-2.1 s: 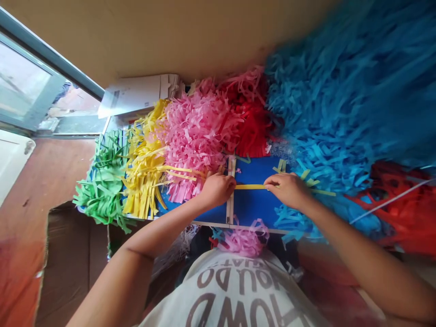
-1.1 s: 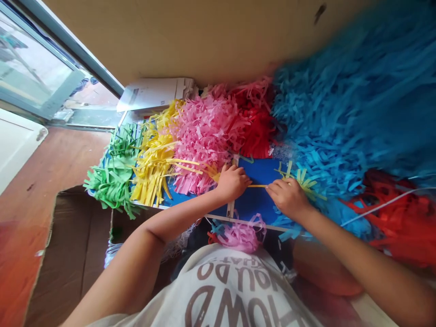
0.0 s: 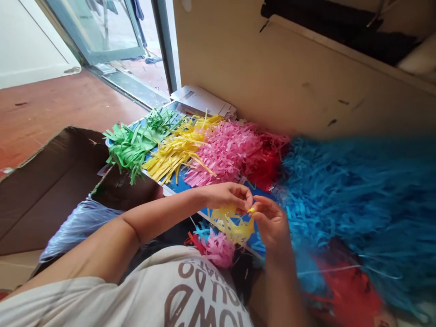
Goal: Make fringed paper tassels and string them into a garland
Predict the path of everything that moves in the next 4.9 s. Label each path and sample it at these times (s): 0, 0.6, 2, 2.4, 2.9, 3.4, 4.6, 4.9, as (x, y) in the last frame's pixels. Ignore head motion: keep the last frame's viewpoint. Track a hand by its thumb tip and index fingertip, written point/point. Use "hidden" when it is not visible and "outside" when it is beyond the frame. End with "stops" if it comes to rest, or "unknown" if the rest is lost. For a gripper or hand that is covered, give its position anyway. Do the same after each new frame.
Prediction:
yellow fringed paper tassel: (238, 223) (244, 221) (240, 210) (228, 216) (231, 219) (231, 223) (242, 215) (244, 214)
left hand: (255, 210)/(249, 207) (254, 210)/(258, 209) (257, 198)/(250, 201) (255, 200)/(253, 203) (252, 210)/(253, 209) (252, 213)/(252, 213) (253, 218)/(252, 218) (252, 216)/(250, 216)
right hand: (251, 213)/(256, 202) (262, 203)/(260, 203) (278, 195)/(277, 195) (280, 203)/(278, 201) (257, 212)/(256, 215) (257, 214)/(255, 218) (256, 217)/(255, 220) (254, 219)/(254, 218)

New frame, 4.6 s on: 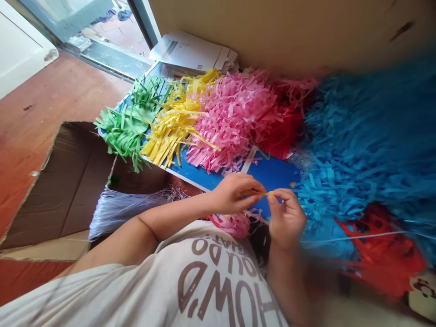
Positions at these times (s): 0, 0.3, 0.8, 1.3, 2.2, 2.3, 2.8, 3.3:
yellow fringed paper tassel: (252, 194) (253, 192) (253, 193) (251, 207) (250, 211) (251, 213) (254, 209) (261, 206)
left hand: (264, 198)/(264, 197) (263, 195)/(262, 195) (265, 197)/(262, 196) (266, 209)/(263, 209) (271, 196)/(267, 194) (269, 200)/(268, 198) (275, 197)/(267, 195) (281, 191)/(269, 188)
right hand: (269, 195)/(268, 198) (267, 197)/(267, 195) (266, 199)/(269, 199) (263, 205)/(265, 207) (270, 195)/(269, 195) (273, 195)/(271, 196) (324, 202)/(320, 199) outside

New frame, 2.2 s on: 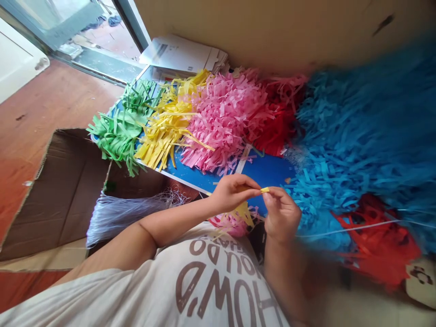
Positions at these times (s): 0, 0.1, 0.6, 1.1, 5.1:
yellow fringed paper tassel: (244, 209) (244, 211) (247, 206) (252, 203) (223, 216)
thin white string: (358, 228) (358, 228) (358, 228) (352, 219) hidden
left hand: (263, 193)/(260, 191) (262, 196)/(261, 195) (268, 193)/(261, 192) (273, 187)/(263, 185) (118, 125)/(121, 116)
right hand: (264, 192)/(263, 192) (267, 192)/(265, 193) (317, 195)/(314, 192) outside/(435, 212) unknown

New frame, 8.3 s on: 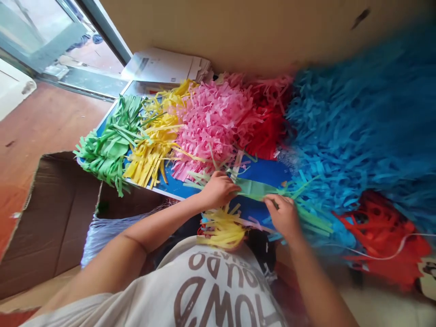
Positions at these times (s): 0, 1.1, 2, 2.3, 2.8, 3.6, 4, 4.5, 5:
left hand: (238, 194)/(238, 190) (241, 180)/(238, 181) (241, 193)/(244, 189) (239, 184)/(240, 186) (239, 180)/(235, 181) (245, 179)/(244, 178) (245, 185)/(243, 182) (239, 180)/(239, 182) (239, 177)/(235, 178)
right hand: (265, 199)/(262, 199) (263, 188)/(264, 193) (262, 193)/(260, 197) (260, 194)/(259, 194) (264, 187)/(268, 193) (273, 184)/(276, 184) (259, 188)/(259, 192) (261, 186)/(260, 189) (266, 185)/(268, 189)

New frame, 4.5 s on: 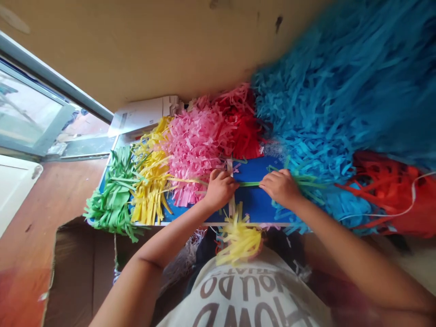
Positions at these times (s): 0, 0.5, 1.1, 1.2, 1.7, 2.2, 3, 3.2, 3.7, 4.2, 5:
green fringed paper tassel: (249, 183) (251, 183) (250, 182) (251, 182) (249, 185) (251, 186) (251, 185) (249, 179) (268, 219) (237, 236) (227, 222)
left hand: (237, 184)/(239, 186) (236, 181)/(234, 183) (242, 186)/(241, 187) (245, 186)/(241, 186) (240, 186)/(240, 187) (236, 188)/(234, 189) (245, 191)/(246, 190) (246, 185)/(246, 187) (241, 196)/(250, 196) (241, 203)/(246, 200) (231, 186)/(241, 190)
right hand: (259, 183)/(260, 186) (264, 180)/(268, 183) (258, 183)/(258, 186) (258, 181)/(259, 184) (259, 181)/(256, 185) (266, 183)/(269, 186) (260, 185)/(257, 186) (252, 183)/(254, 188) (250, 204)/(250, 201) (244, 198)/(247, 188) (274, 155)/(273, 159)

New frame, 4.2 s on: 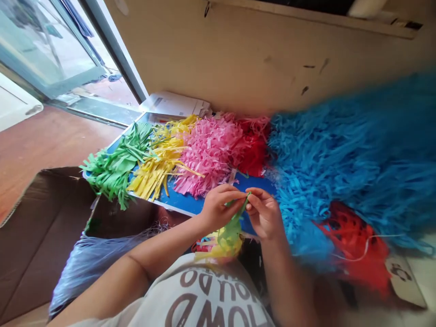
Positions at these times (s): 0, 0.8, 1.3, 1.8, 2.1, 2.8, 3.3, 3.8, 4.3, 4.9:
green fringed paper tassel: (233, 224) (225, 213) (221, 222) (220, 226) (220, 227) (229, 218) (234, 217) (246, 221) (253, 221) (252, 221)
left hand: (245, 200)/(248, 199) (239, 185)/(242, 193) (243, 200)/(244, 198) (246, 208)/(245, 208) (245, 210)/(245, 209) (243, 208)/(243, 208) (247, 211)/(248, 210) (261, 215)/(261, 215) (266, 216)/(267, 217) (265, 215)/(267, 218)
right hand: (249, 196)/(250, 192) (272, 181)/(269, 183) (248, 204)/(249, 200) (249, 209)/(254, 207) (249, 209)/(253, 209) (249, 211)/(251, 207) (251, 210)/(249, 210) (263, 217)/(260, 215) (270, 218)/(265, 216) (268, 218)/(263, 215)

